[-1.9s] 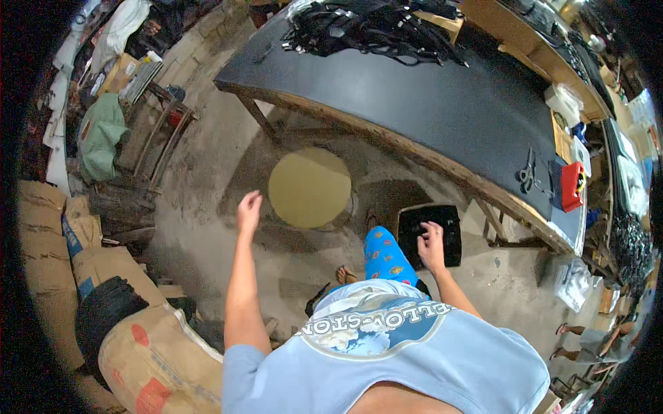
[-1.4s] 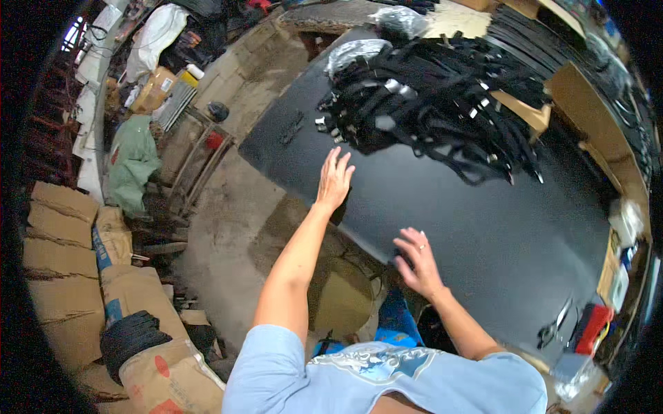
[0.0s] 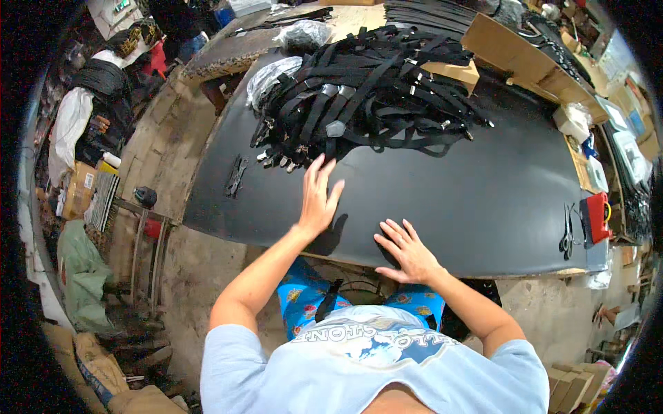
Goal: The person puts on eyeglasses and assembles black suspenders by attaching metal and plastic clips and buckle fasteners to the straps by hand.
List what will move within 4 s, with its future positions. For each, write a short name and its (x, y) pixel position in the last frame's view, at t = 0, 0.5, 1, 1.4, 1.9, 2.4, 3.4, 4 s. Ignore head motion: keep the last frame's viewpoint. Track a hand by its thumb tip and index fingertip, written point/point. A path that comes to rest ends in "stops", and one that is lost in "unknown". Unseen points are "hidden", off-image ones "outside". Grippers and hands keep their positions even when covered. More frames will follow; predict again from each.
black Y-shaped suspenders: hidden (328, 138) (365, 130) (414, 147) (411, 224) (392, 228) (402, 217) (402, 217)
thin-framed eyeglasses: (580, 227) (580, 227) (580, 227) (580, 227) (580, 227) (578, 221) (516, 208) (453, 253)
left hand: (341, 184)/(333, 163) (331, 137)/(321, 128) (354, 134)/(343, 121) (376, 133)/(372, 120) (344, 190)/(341, 182) (336, 198)/(329, 187) (469, 219)/(469, 219) (400, 230)/(407, 225)
right hand: (380, 269)/(378, 235) (376, 226)/(376, 206) (453, 124)/(399, 104) (547, 135)/(535, 117) (562, 216)/(564, 220) (569, 232)/(571, 231) (471, 235)/(482, 231) (496, 231)/(505, 204)

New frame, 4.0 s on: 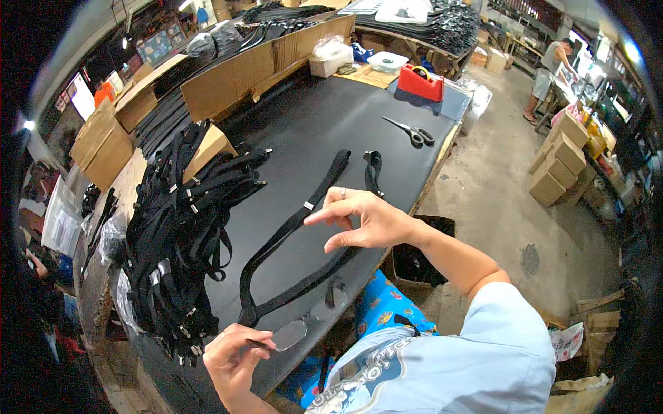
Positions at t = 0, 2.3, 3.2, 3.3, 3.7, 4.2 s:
black Y-shaped suspenders: (292, 293) (292, 293) (291, 294) (286, 285) (270, 259) (270, 254)
right hand: (327, 252)/(309, 226) (315, 291)/(286, 268) (330, 183)/(318, 178) (329, 168)/(320, 169) (319, 153)/(313, 151) (359, 181)/(351, 175)

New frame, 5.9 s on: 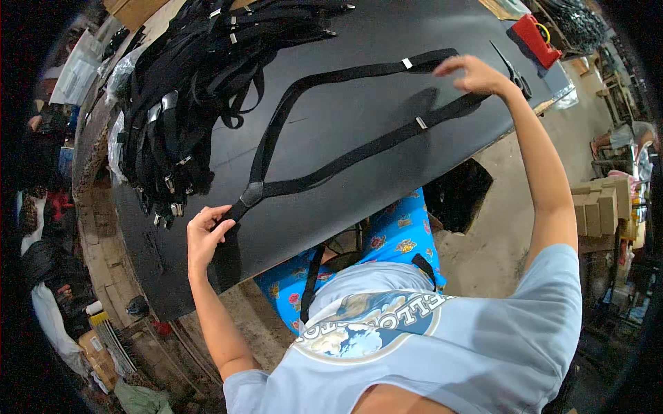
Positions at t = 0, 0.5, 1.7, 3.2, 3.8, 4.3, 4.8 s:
black Y-shaped suspenders: (311, 180) (322, 182) (319, 181) (301, 173) (303, 161) (298, 167) (281, 171)
black plastic hanger clip: hidden hidden (158, 233) (269, 198) (287, 205) (259, 187) (249, 176)
left hand: (232, 221)/(229, 207) (235, 217)/(235, 211) (164, 239)/(156, 244) (203, 228)/(194, 225) (200, 213)/(175, 211) (195, 180)/(190, 167) (212, 159)/(208, 141)
right hand: (457, 87)/(436, 73) (429, 27)/(415, 11) (359, 111)/(345, 105) (291, 203)/(285, 199) (307, 208)/(308, 205) (282, 196)/(275, 190) (271, 188)/(271, 190)

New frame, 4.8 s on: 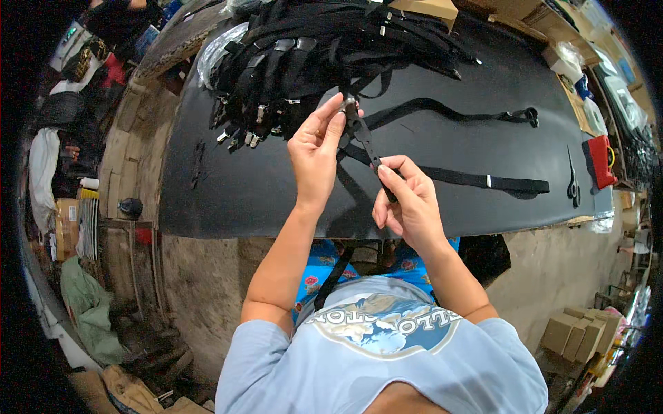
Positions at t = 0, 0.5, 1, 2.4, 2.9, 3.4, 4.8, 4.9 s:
black Y-shaped suspenders: (371, 160) (435, 173) (441, 176) (421, 170) (431, 172) (426, 166) (448, 185) (448, 183)
black plastic hanger clip: (368, 145) (370, 117) (362, 118) (373, 132) (391, 158) hidden (413, 177) (407, 179)
left hand: (340, 113)/(342, 96) (364, 147)/(376, 129) (362, 142)/(370, 127) (355, 154)/(354, 139) (377, 182)/(382, 166) (389, 204)/(391, 186) (394, 190)/(390, 201) (394, 189)/(389, 200)
right hand: (385, 166)/(377, 168) (388, 144)/(376, 147) (382, 173)/(381, 163) (382, 194)/(383, 179) (399, 191)/(400, 187) (423, 179)/(412, 181) (411, 194)/(406, 188) (405, 196)/(403, 192)

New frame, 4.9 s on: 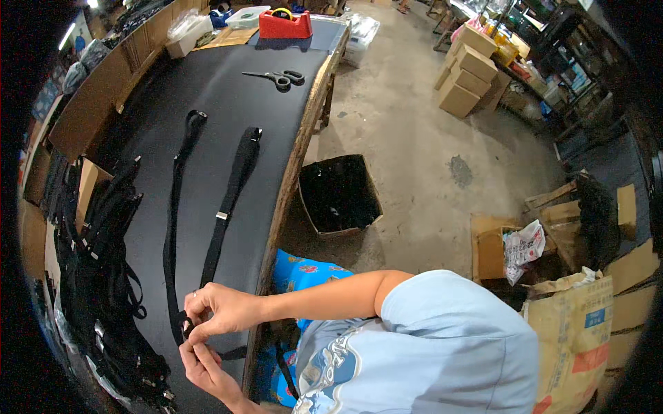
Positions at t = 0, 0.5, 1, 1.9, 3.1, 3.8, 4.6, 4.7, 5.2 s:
black Y-shaped suspenders: (209, 265) (209, 264) (209, 268) (192, 299) (192, 336) (213, 317) (212, 313) (212, 314) (214, 319)
black plastic hanger clip: (186, 325) (186, 329) (181, 327) (181, 381) (149, 410) outside stops
left hand: (191, 341)/(203, 341) (193, 338)/(202, 340) (186, 337)/(192, 332) (187, 373)/(175, 360) (158, 397)/(147, 396) (178, 405)/outside (240, 218)/(225, 213) stops
right hand: (193, 340)/(195, 333) (196, 339)/(194, 333) (188, 335)/(190, 328) (191, 356)/(174, 365) (174, 331)/(140, 315) (232, 190)/(231, 186) (225, 198)/(239, 200) stops

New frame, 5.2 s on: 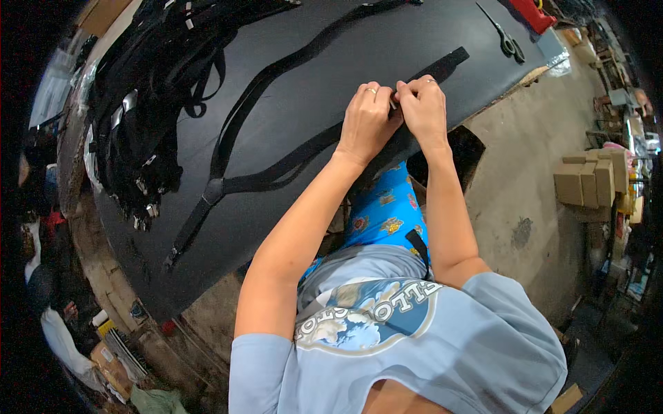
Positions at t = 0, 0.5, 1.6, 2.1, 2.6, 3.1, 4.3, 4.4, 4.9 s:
black Y-shaped suspenders: (275, 174) (273, 172) (270, 154) (268, 159) (258, 166) (260, 163) (293, 156) stops
left hand: (396, 112)/(391, 93) (397, 104)/(388, 88) (303, 154)/(292, 137) (303, 152)/(290, 138) (296, 154)/(286, 153) (294, 151)/(293, 139) (280, 165)/(283, 155) (286, 165)/(291, 151) (295, 160)/(301, 145)
right hand: (400, 83)/(403, 92) (416, 94)/(403, 76) (375, 96)/(362, 62) (301, 149)/(297, 133) (301, 149)/(301, 145) (326, 117)/(311, 116) (451, 62)/(455, 70) (447, 70)/(452, 76) (451, 74)/(458, 78)

